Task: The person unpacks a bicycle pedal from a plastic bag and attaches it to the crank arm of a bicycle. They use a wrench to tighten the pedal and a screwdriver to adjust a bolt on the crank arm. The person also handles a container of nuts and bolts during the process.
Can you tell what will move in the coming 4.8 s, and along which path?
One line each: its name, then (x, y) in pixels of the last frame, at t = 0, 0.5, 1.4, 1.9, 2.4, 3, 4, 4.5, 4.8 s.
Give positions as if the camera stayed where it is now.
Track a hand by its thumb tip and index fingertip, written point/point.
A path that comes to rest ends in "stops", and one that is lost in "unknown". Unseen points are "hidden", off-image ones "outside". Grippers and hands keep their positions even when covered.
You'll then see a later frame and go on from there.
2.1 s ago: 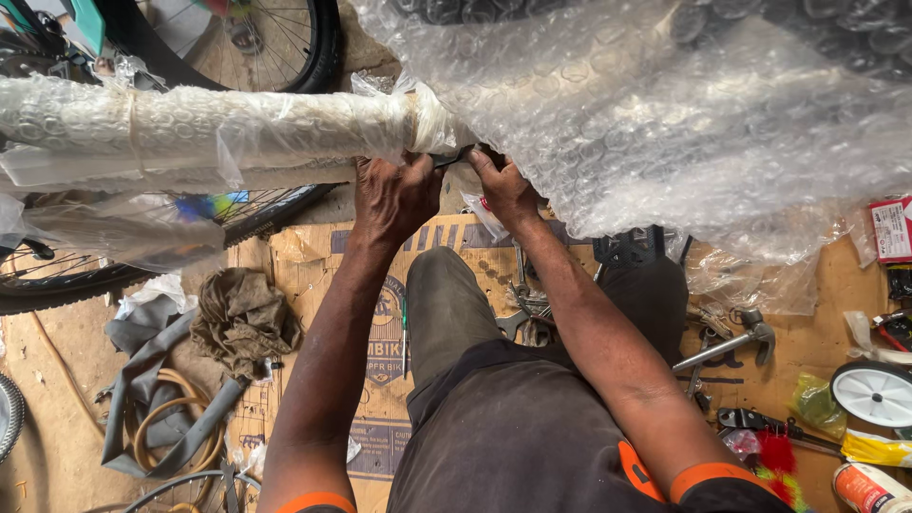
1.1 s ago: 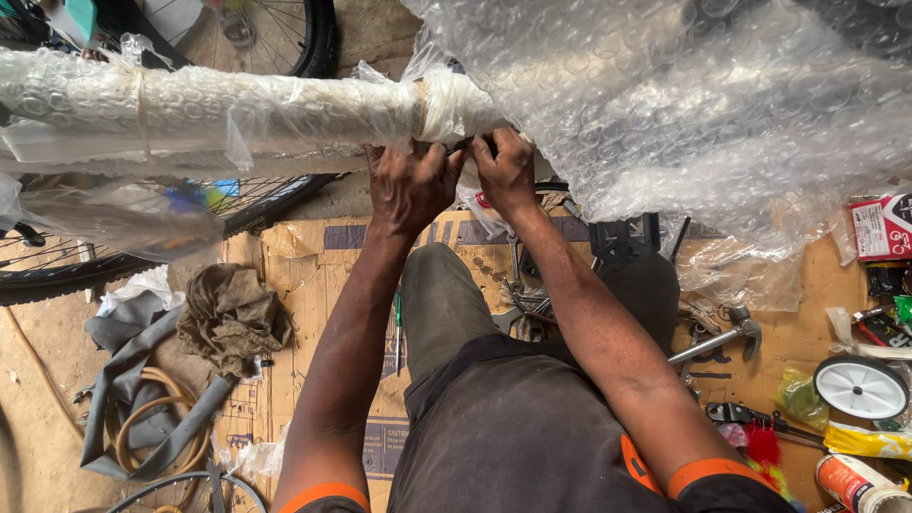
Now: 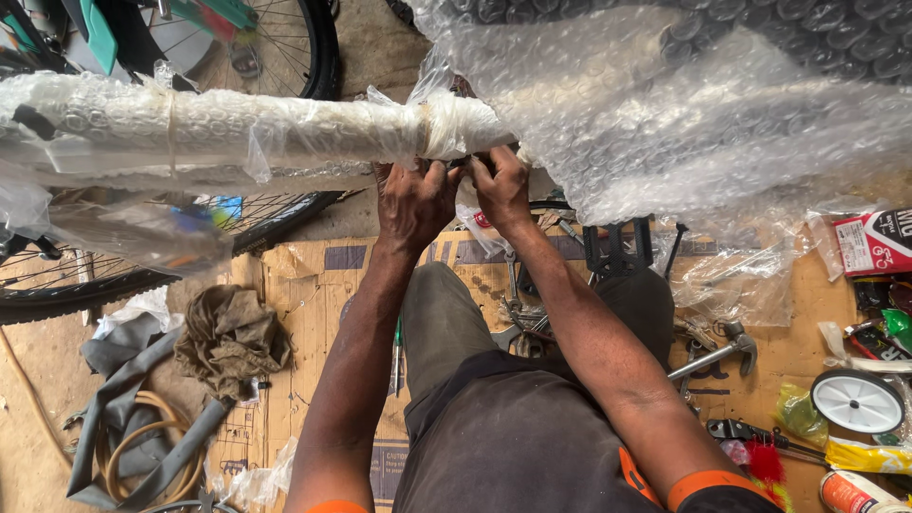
black plastic bottle cage: (459, 161) (459, 159) (461, 156) (458, 156) (438, 183) hidden hidden hidden hidden
left hand: (461, 170)/(441, 175) (457, 169)/(438, 172) (459, 167)/(439, 165) (452, 171)/(439, 168) (435, 187)/(431, 192) (405, 210)/(404, 216) (467, 218)/(459, 195) (588, 386)/(581, 384) (589, 349)/(571, 362)
right hand: (476, 161)/(476, 164) (474, 161)/(474, 160) (476, 157)/(478, 155) (489, 161)/(490, 155) (491, 190)/(489, 181) (500, 225)/(499, 216) (593, 387)/(598, 383) (574, 395)/(590, 393) (606, 425)/(616, 424)

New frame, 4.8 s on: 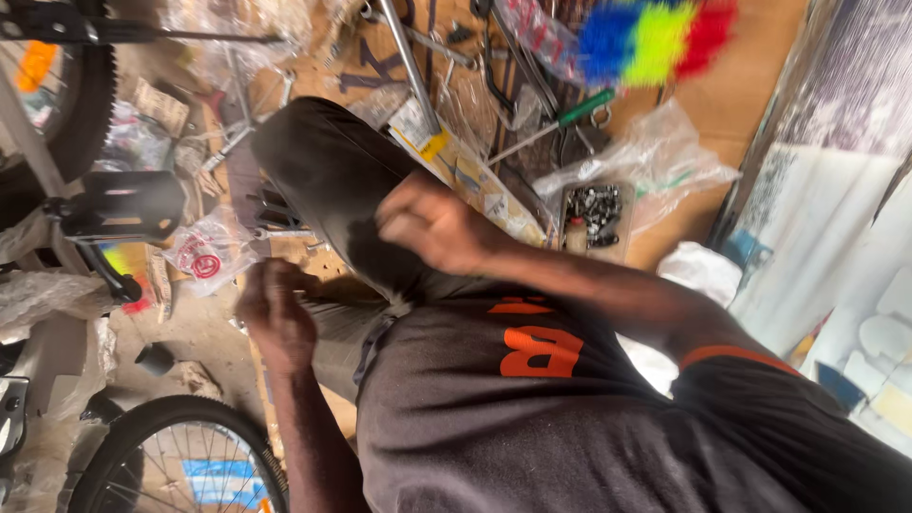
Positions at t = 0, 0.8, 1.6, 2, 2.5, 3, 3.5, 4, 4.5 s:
plastic container of nuts and bolts: (594, 218) (580, 216) (608, 117) (632, 116) (624, 110) (623, 93) stops
small bottle with red cap: (576, 235) (564, 230) (598, 114) stops
left hand: (277, 262)/(305, 274) (263, 239)/(282, 239) (333, 165)/(350, 167) (454, 141)/(459, 142) (427, 138)/(435, 142) (427, 142)/(439, 147) (433, 145)/(445, 153) (434, 141)/(445, 147) (430, 132)/(439, 140)
right hand: (399, 232)/(398, 221) (578, 187)/(567, 171) unknown

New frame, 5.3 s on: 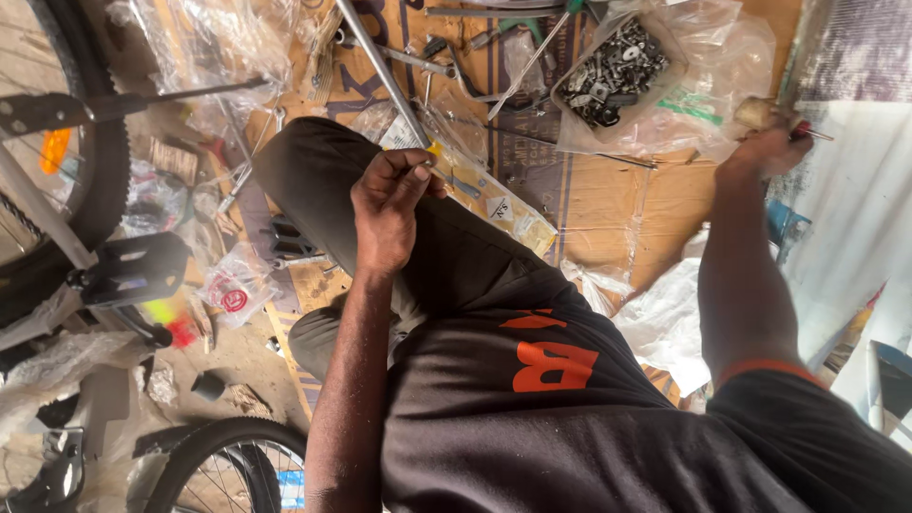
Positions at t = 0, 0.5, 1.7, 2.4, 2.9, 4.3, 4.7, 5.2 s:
plastic container of nuts and bolts: (616, 74) (616, 74) (604, 93) (603, 100) (598, 98) (584, 103) stops
small bottle with red cap: (770, 118) (756, 88) (755, 49) stops
left hand: (423, 168)/(429, 160) (421, 160)/(437, 168) (414, 156)/(431, 161) (425, 155)/(441, 160) (425, 155)/(443, 161) (484, 138)/(484, 150) stops
right hand: (797, 106)/(822, 105) (725, 76)/(764, 65) (583, 147)/(587, 121) (638, 85)/(636, 85) (632, 84)/(642, 65) (604, 93)/(617, 91) (619, 119)/(610, 114) (615, 107)/(602, 88)

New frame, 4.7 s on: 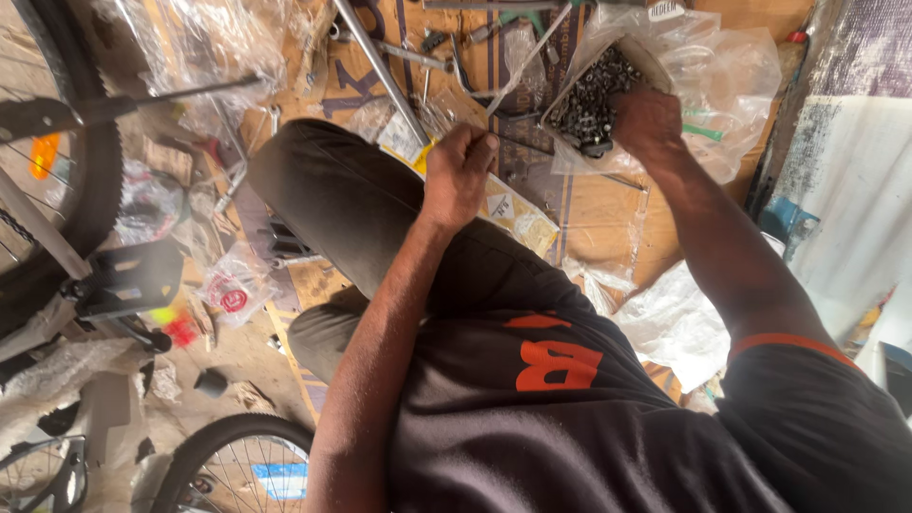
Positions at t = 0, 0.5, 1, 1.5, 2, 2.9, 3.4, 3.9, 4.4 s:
plastic container of nuts and bolts: (604, 97) (600, 96) (598, 91) (593, 100) (590, 103) (583, 126) (635, 340) hidden hidden
left hand: (493, 136)/(490, 149) (489, 137)/(488, 147) (488, 138)/(486, 148) (490, 142)/(488, 154) (497, 149)/(493, 160) (488, 147)/(489, 161) (328, 278)/(329, 285) (116, 486)/(123, 479) (130, 452)/(137, 458)
right hand: (627, 113)/(617, 107) (624, 100)/(611, 79) (618, 103)/(595, 85) (605, 93)/(602, 91) (600, 67)/(601, 60) (599, 86)/(606, 84) (364, 230)/(352, 221) (93, 382)/(88, 372) (151, 358)/(146, 353)

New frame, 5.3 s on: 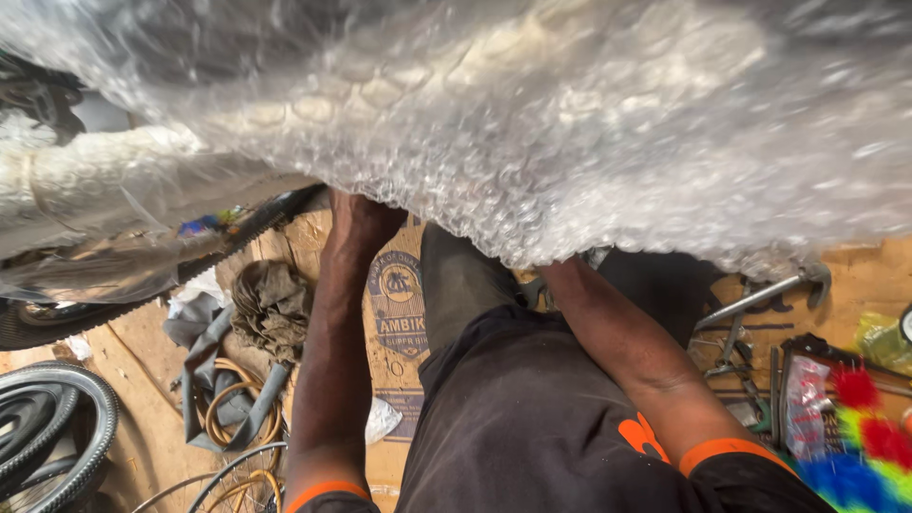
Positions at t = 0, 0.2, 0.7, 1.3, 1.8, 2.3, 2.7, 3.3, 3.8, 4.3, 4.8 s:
left hand: (402, 179)/(399, 177) (405, 171)/(401, 164) (393, 175)/(395, 183) (418, 157)/(406, 162) (413, 150)/(408, 136) (414, 152)/(411, 136) (412, 148)/(407, 133) (418, 150)/(406, 139) (420, 152)/(391, 156) (502, 197)/(509, 190) (602, 239)/(609, 232)
right hand: (481, 186)/(476, 174) (484, 179)/(478, 167) (489, 159)/(482, 146) (470, 171)/(466, 155) (468, 143)/(478, 121) (469, 158)/(464, 131) (463, 135)/(467, 112) (468, 164)/(469, 135) (463, 182)/(454, 147) (863, 362)/(872, 361) outside

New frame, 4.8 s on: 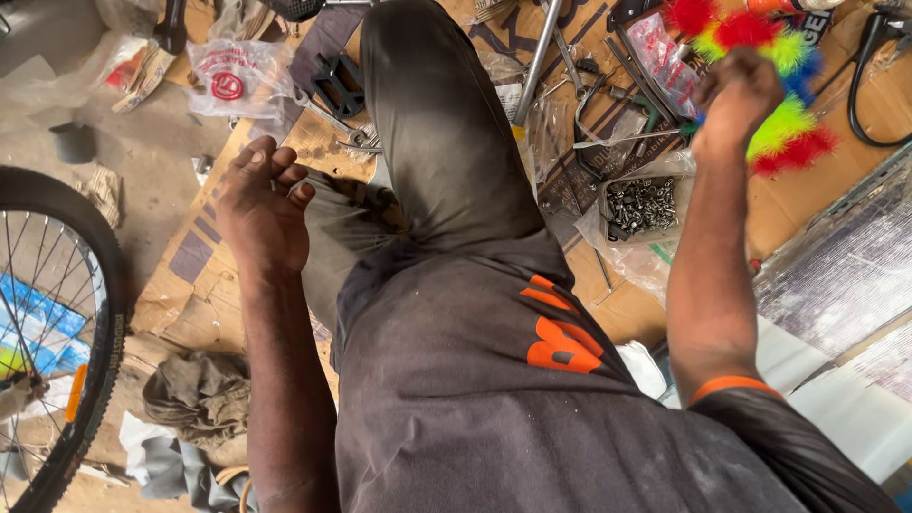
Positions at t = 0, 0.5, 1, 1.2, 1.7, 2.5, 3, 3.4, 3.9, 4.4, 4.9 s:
long green-handled screwdriver: (653, 134) (653, 134) (620, 136) (608, 137) outside outside outside outside outside outside outside
multicoloured fuzzy strips: (762, 86) (762, 86) (762, 86) (738, 83) (427, 231) stops
clear packet with pink print: (664, 60) (664, 60) (664, 60) (638, 36) (436, 163) stops
left hand: (251, 159)/(266, 142) (271, 151)/(288, 142) (253, 206)/(266, 197) (220, 219)/(241, 212) (90, 185)/(99, 195) outside outside outside outside outside outside
right hand: (723, 66)/(725, 56) (576, 177)/(579, 173) (614, 163)/(614, 161) (599, 111)/(606, 99) outside outside outside outside outside outside outside

